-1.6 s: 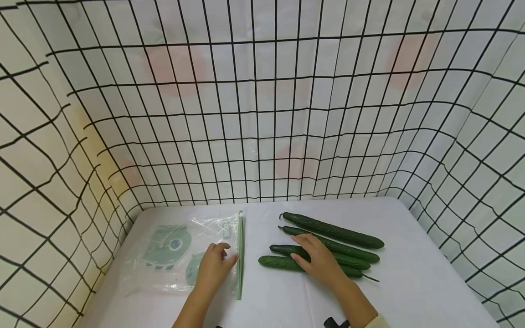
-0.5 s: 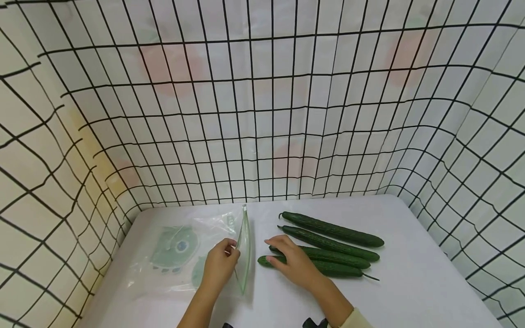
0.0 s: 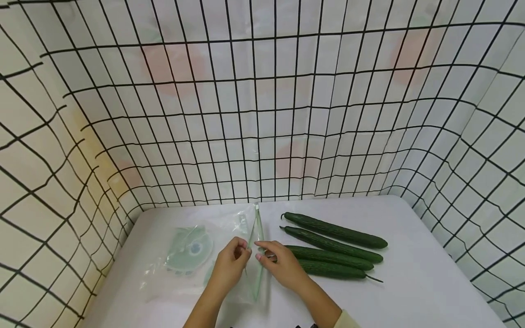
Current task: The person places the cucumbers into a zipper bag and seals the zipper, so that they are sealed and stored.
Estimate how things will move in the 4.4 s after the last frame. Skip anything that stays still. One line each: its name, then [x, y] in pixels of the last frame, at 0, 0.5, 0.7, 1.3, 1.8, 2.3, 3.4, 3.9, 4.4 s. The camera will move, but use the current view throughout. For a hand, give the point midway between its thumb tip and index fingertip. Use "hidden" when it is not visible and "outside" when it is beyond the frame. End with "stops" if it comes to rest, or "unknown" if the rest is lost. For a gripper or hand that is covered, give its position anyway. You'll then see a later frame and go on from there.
clear zipper bag with green seal: [203, 254] [207, 255] [207, 256] [221, 258] [215, 254] [208, 256] [201, 252] stops
left hand: [253, 250] [251, 250] [252, 254] [223, 239] [235, 236] [247, 245] [221, 237] [222, 233] [221, 232]
right hand: [258, 248] [262, 250] [260, 250] [268, 250] [265, 248] [263, 252] [280, 239] [300, 240] [316, 249]

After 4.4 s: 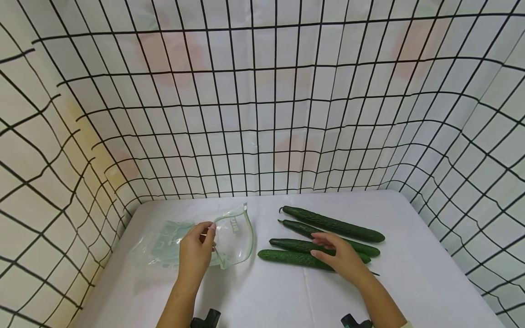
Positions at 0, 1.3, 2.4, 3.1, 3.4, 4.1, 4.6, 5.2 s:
clear zipper bag with green seal: [199, 242] [197, 241] [196, 241] [203, 240] [206, 239] [210, 237] [211, 236] [216, 237]
green cucumber: [308, 260] [308, 262] [308, 264] [299, 252] [289, 251] [267, 250] [254, 247] [245, 247]
left hand: [219, 225] [217, 225] [220, 225] [227, 226] [232, 227] [239, 229] [243, 230] [247, 233]
right hand: [314, 242] [334, 263] [335, 267] [330, 254] [319, 252] [296, 249] [286, 246] [274, 246]

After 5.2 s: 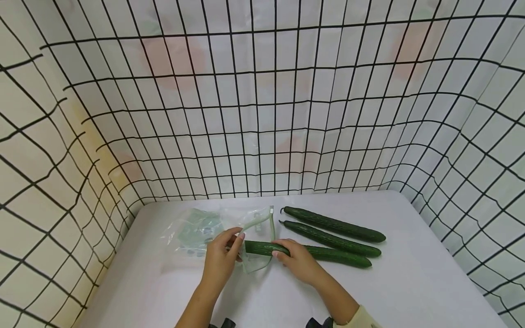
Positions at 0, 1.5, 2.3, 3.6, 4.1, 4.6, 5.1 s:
green cucumber: [247, 247] [229, 249] [215, 248] stops
left hand: [249, 233] [248, 232] [247, 233] [247, 233] [244, 233] [239, 231] [236, 229]
right hand: [275, 245] [257, 250] [252, 254] [263, 246] [281, 239] [298, 238] [319, 240]

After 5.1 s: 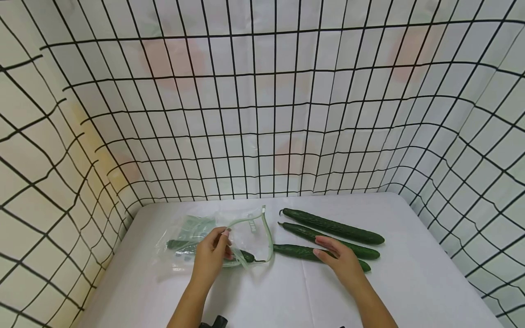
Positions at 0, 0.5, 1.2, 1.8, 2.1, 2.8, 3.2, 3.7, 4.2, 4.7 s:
green cucumber: [320, 254] [320, 254] [321, 256] [322, 256] [322, 256] [325, 249] [325, 242] [315, 241] [299, 247] [290, 248]
right hand: [318, 242] [336, 243] [349, 254] [348, 260] [347, 260] [353, 254] [355, 249] [345, 247] [328, 249] [318, 250]

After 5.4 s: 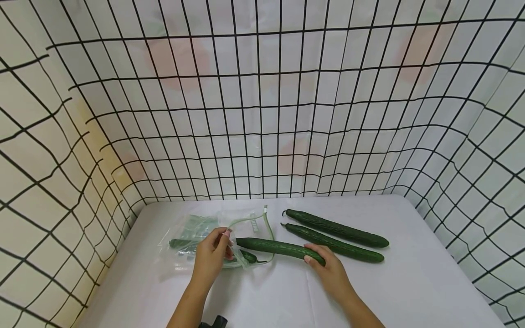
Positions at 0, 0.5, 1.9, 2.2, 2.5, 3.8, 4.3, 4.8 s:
green cucumber: [278, 247] [266, 246] [243, 243] [239, 243] [242, 241] [231, 241] [228, 241] [225, 240]
right hand: [307, 248] [297, 247] [273, 243] [267, 243] [271, 242] [262, 245] [260, 248] [264, 245]

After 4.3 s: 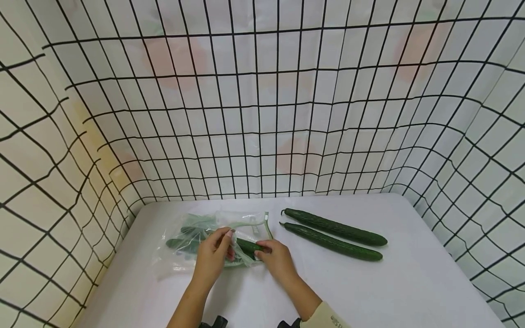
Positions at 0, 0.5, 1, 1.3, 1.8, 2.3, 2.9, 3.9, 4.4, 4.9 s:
right hand: [259, 248] [263, 244] [273, 238] [281, 234] [298, 233] [317, 233] [337, 234] [358, 239] [359, 247] [359, 248]

